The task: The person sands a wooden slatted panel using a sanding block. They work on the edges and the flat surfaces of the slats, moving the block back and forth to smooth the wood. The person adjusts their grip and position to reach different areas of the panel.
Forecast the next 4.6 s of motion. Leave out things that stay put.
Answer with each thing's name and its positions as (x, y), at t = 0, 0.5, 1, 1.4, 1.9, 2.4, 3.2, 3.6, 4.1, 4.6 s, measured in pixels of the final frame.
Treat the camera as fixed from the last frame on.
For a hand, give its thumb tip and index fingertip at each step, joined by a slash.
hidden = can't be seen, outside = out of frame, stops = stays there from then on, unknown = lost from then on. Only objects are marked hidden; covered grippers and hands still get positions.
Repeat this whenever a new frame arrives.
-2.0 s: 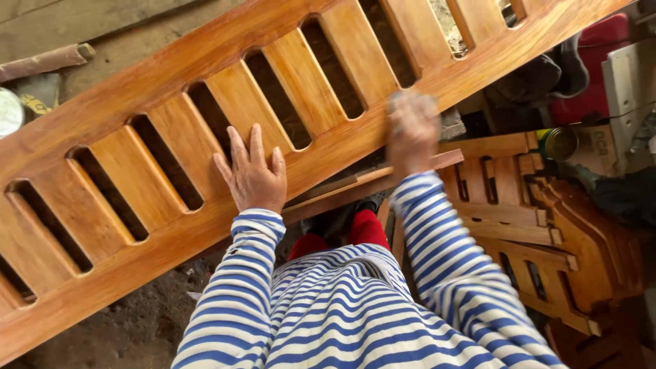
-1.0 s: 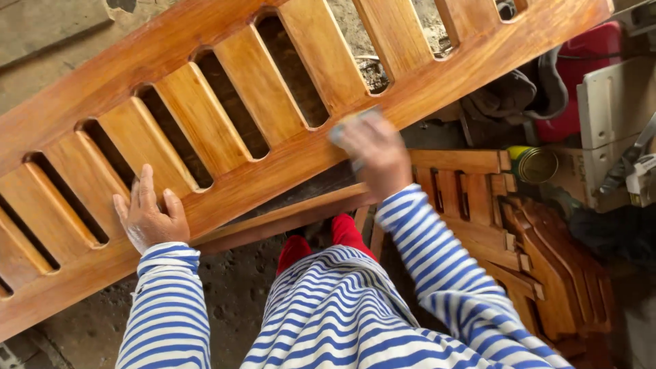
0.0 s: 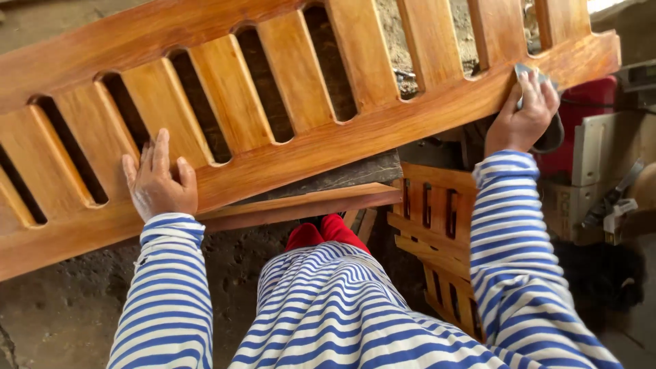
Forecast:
grey sandpaper-wrapped sanding block: (534, 82) (299, 161) (301, 165) (254, 192) (378, 126) (528, 68) (616, 46) (446, 116) (544, 77) (374, 134)
left hand: (179, 161)/(164, 132) (179, 157)/(158, 127) (184, 158)/(162, 130) (182, 157)/(160, 128) (182, 157)/(162, 129) (194, 147)/(159, 128) (188, 149)/(162, 131) stops
right hand: (513, 82)/(514, 72) (292, 178)/(281, 158) (290, 180)/(300, 154) (262, 205)/(250, 192) (370, 135)/(364, 128) (511, 71)/(513, 62) (598, 58)/(600, 49) (454, 129)/(449, 114) (532, 90)/(537, 82) (375, 138)/(368, 137)

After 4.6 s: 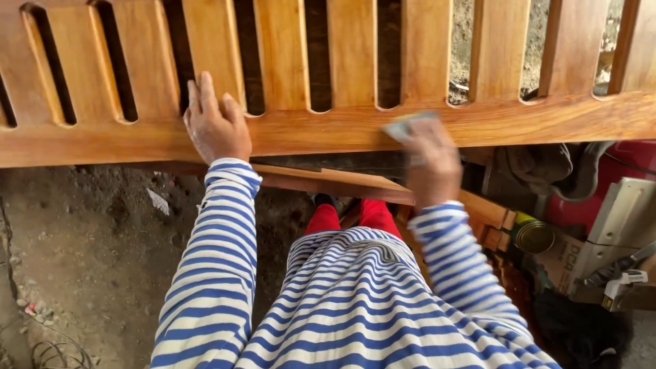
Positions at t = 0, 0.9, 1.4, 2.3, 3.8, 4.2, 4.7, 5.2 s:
grey sandpaper-wrapped sanding block: (412, 129) (409, 113) (527, 126) (436, 159) outside outside outside outside
left hand: (227, 94)/(205, 71) (299, 155)/(308, 141) (246, 176)/(254, 163) (408, 163)/(413, 147) outside outside outside outside
right hand: (411, 134)/(405, 131) (407, 125)/(400, 130) (516, 126)/(525, 122) (452, 163)/(448, 158) (654, 90)/outside outside/(651, 88) outside/(644, 101) (653, 98)/(637, 108)

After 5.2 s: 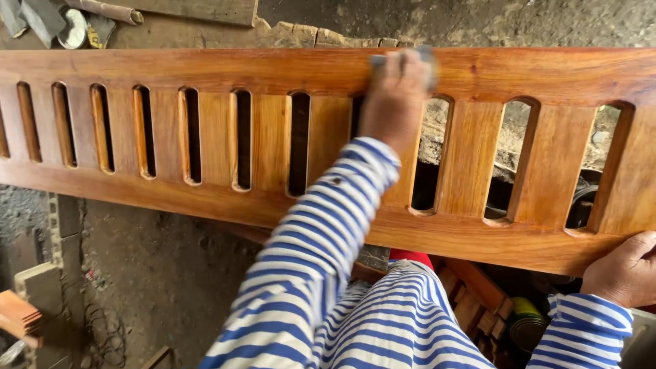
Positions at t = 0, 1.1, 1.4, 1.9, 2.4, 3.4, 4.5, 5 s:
grey sandpaper-wrapped sanding block: (404, 68) (429, 59) (193, 84) (457, 79) (209, 60) (347, 61) (412, 66) (346, 65)
left hand: (409, 89)/(420, 68) (427, 81)/(447, 63) (213, 94)/(210, 76) (457, 107)/(474, 79) (234, 62)/(226, 52) (364, 80)/(367, 57) (415, 91)/(428, 80) (370, 85)/(369, 65)
right hand: outside/(644, 237) outside outside outside outside/(649, 234) outside/(646, 236) outside/(649, 235) (653, 235)/(651, 228)

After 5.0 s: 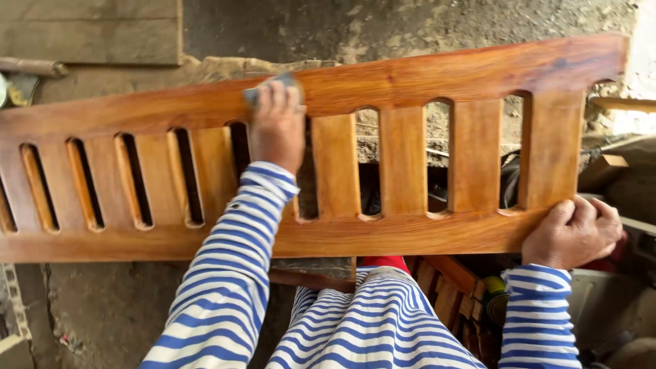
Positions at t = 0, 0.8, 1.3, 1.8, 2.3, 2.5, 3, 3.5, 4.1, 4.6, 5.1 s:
grey sandpaper-wrapped sanding block: (273, 93) (401, 71) (521, 60) (409, 56) (473, 69) (582, 42) (250, 79) (472, 75) (152, 122) (338, 86) (138, 109)
left hand: (300, 108)/(294, 91) (408, 96)/(423, 80) (521, 86)/(546, 71) (421, 81)/(434, 64) (476, 92)/(497, 75) (591, 72)/(610, 46) (263, 95)/(263, 80) (477, 99)/(490, 76) (170, 123)/(160, 112) (341, 117)/(349, 99) (167, 111)/(155, 105)
right hand: (569, 204)/(568, 198) (570, 203)/(570, 197) (570, 203)/(571, 196) (569, 205)/(571, 196) (571, 201)/(574, 194) (574, 199)/(575, 193) (572, 201)/(572, 197) (566, 204)/(568, 199) (582, 202)/(573, 208) unknown

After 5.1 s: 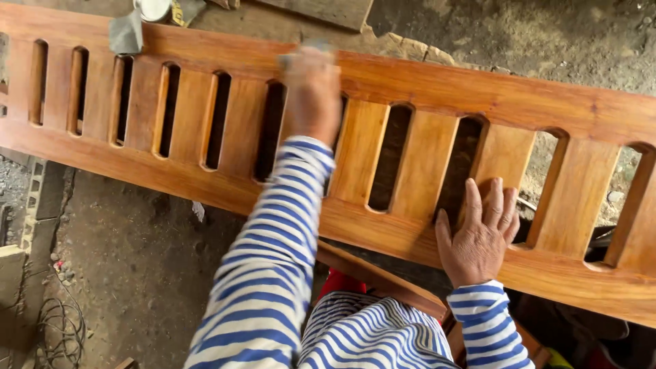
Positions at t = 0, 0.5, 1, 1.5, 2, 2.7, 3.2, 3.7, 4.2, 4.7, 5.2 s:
grey sandpaper-wrapped sanding block: (309, 58) (307, 55) (316, 69) (186, 48) (318, 109) (310, 125) (302, 104) (292, 172) (293, 173) (368, 142) (351, 190)
left hand: (332, 70)/(327, 60) (317, 70)/(325, 68) (327, 84)/(329, 76) (207, 57)/(205, 43) (330, 133)/(334, 111) (321, 149)/(327, 130) (317, 124)/(321, 107) (304, 188)/(311, 172) (307, 189)/(309, 172) (382, 164)/(388, 148) (363, 207)/(371, 190)
right hand: (443, 214)/(473, 182) (457, 205)/(495, 179) (453, 202)/(491, 178) (453, 202)/(488, 180) (456, 201)/(493, 180) (462, 202)/(501, 181) (462, 202)/(501, 181) (461, 203)/(502, 182) (462, 205)/(505, 183) stops

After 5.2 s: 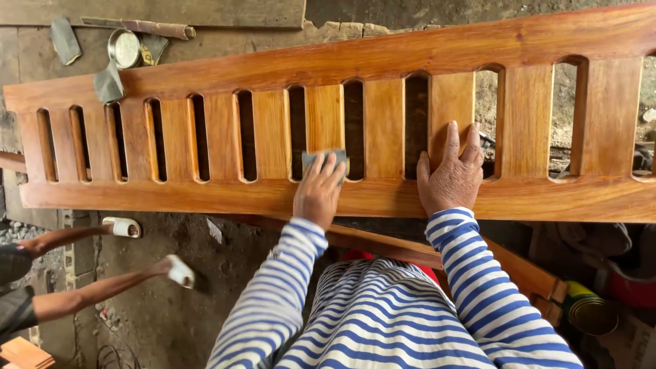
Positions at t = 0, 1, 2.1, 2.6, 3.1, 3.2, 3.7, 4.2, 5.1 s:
grey sandpaper-wrapped sanding block: (325, 165) (318, 94) (327, 183) (210, 169) (210, 106) (210, 122) (221, 115) (224, 158) (212, 105)
left hand: (340, 178)/(343, 161) (341, 106)/(336, 90) (341, 201)/(342, 182) (230, 182)/(224, 167) (228, 114)/(225, 101) (231, 133)/(226, 117) (240, 130)/(237, 113) (240, 169)/(236, 151) (228, 119)/(222, 102)
right hand: (424, 156)/(454, 122) (425, 160)/(444, 128) (322, 91)/(314, 96) (360, 117)/(375, 98) (351, 133)/(375, 95) (351, 132)/(374, 94) (356, 132)/(376, 95) stops

